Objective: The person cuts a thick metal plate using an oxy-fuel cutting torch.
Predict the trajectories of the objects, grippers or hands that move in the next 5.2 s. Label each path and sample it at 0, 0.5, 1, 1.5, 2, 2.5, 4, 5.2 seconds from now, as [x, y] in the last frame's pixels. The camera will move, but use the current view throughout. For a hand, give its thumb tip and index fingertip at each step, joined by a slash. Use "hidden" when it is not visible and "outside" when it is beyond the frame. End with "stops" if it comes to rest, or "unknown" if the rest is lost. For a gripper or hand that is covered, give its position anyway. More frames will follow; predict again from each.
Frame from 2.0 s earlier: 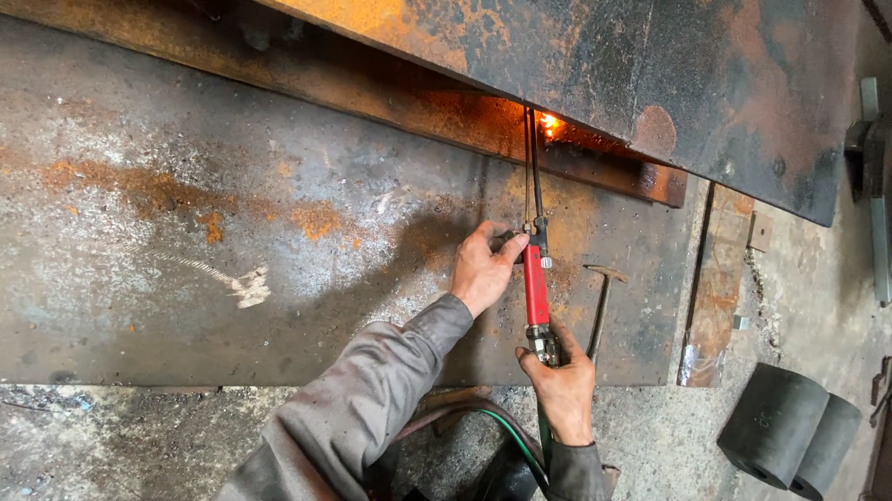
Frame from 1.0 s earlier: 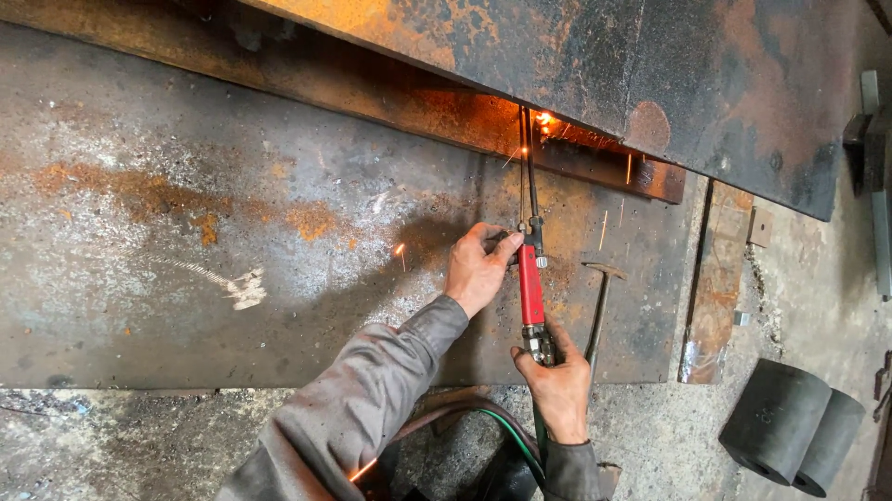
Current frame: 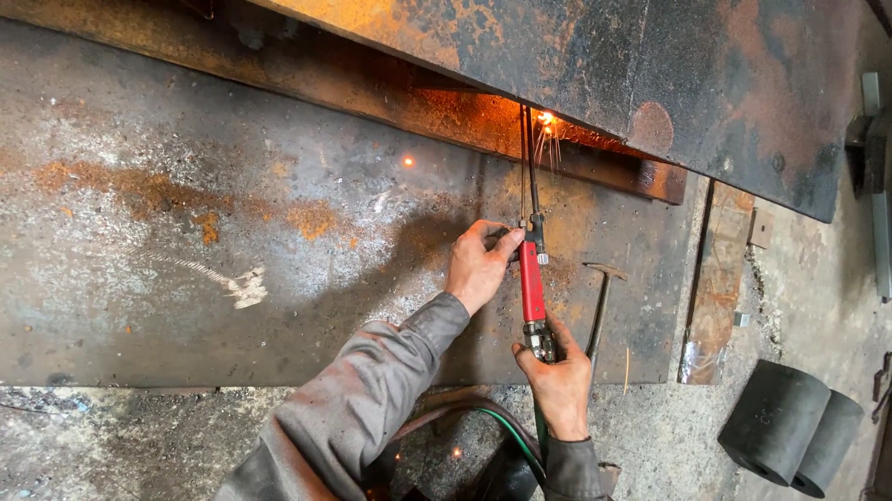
red-handled cutting torch: [531, 280] [530, 280] [530, 279] [529, 282] [528, 284] [527, 282] [530, 398] [515, 470]
left hand: [517, 234]/[509, 235] [515, 235]/[507, 234] [516, 233]/[507, 230] [515, 237]/[505, 236] [514, 239]/[504, 238] [514, 236]/[504, 238] [503, 409]/[481, 379] [492, 472]/[489, 441]
right hand: [518, 347]/[542, 310] [518, 347]/[544, 313] [517, 345]/[543, 310] [517, 350]/[544, 314] [516, 352]/[542, 320] [514, 350]/[541, 314] [570, 427]/[561, 400] outside/[543, 446]

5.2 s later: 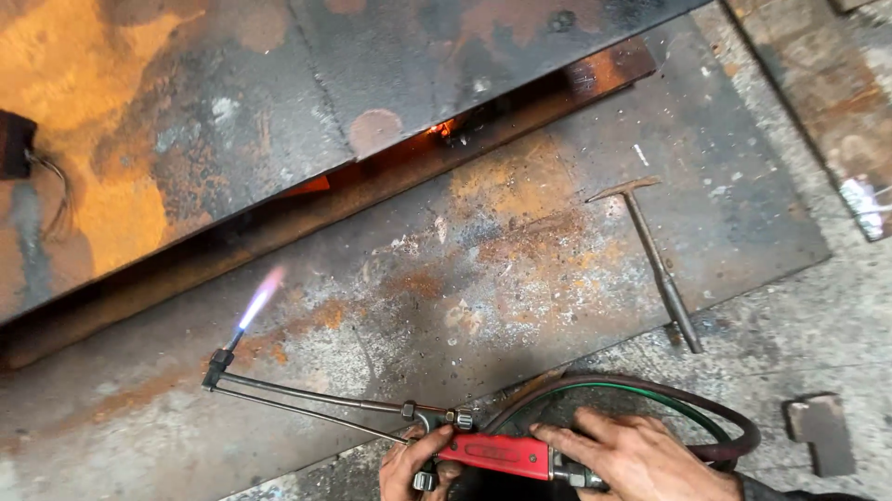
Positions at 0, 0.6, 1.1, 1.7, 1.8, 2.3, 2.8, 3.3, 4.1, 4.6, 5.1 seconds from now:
red-handled cutting torch: [491, 452] [536, 369] [526, 387] [516, 362] [510, 364] [435, 348] [251, 322] [250, 330] [221, 394] [335, 290] [401, 293]
red and green gas hoses: [627, 384] [430, 433] [364, 471] outside outside [461, 402] stops
left hand: [464, 459]/[446, 430] [398, 461]/[391, 442] outside outside outside [304, 464]/[265, 399] [183, 312]/[175, 288] [168, 319]/[184, 281] [209, 355]/[192, 333] [298, 262]/[259, 245] [369, 265]/[324, 236]
right hand: outside/[534, 421] [613, 404]/[583, 352] [595, 412]/[571, 368] [596, 308]/[565, 293] [592, 301]/[561, 285] [499, 385]/[480, 332] [309, 376]/[318, 322] [323, 384]/[325, 315] [620, 161]/[629, 123] [621, 36]/[631, 32] [440, 137]/[442, 125]

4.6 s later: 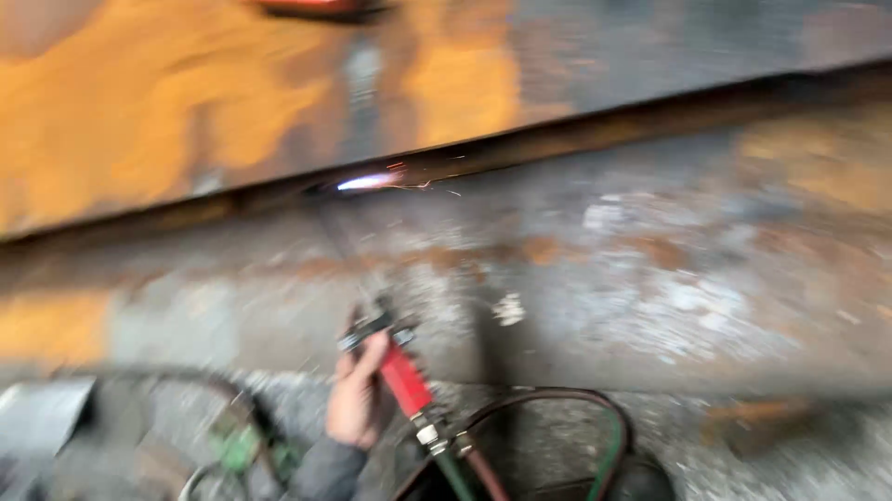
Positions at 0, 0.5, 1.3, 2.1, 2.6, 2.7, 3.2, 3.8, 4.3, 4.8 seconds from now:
red-handled cutting torch: [400, 376] [455, 411] [413, 494] [370, 475] [380, 483] [378, 486] [379, 483] [373, 495] [379, 435] [429, 389]
metal chipping hammer: hidden hidden [717, 365] [520, 259] [519, 271] [513, 272] [545, 265] [596, 371] [654, 429] [654, 429]
red and green gas hoses: [557, 395] [557, 395] [557, 395] [557, 395] [557, 395] [557, 395] [557, 395] [557, 395] outside outside
left hand: [379, 343]/[357, 307] [437, 378]/[409, 327] [378, 459]/[367, 398] [350, 427]/[369, 377] [360, 437]/[377, 384] [359, 435]/[377, 383] [357, 434]/[375, 384] [349, 444]/[366, 389] [367, 384]/[383, 319] [421, 333]/[433, 289]
right hand: [790, 205]/[805, 203] [552, 242]/[558, 230] [770, 425]/[791, 403] [520, 296]/[553, 305] [508, 293]/[542, 300] [511, 317]/[545, 315] [532, 300]/[561, 307] [597, 441]/[637, 444] outside outside/[471, 447]

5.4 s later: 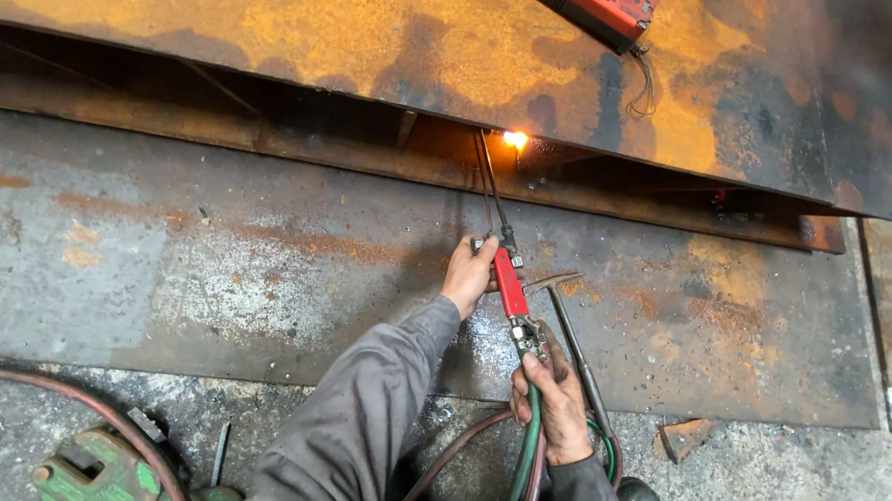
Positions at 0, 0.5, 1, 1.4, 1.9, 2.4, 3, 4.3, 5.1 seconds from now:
right hand: [528, 360]/[538, 323] [529, 349]/[534, 318] [506, 338]/[529, 313] [496, 337]/[527, 309] [485, 339]/[518, 313] [492, 344]/[512, 310] [491, 345]/[503, 315] stops

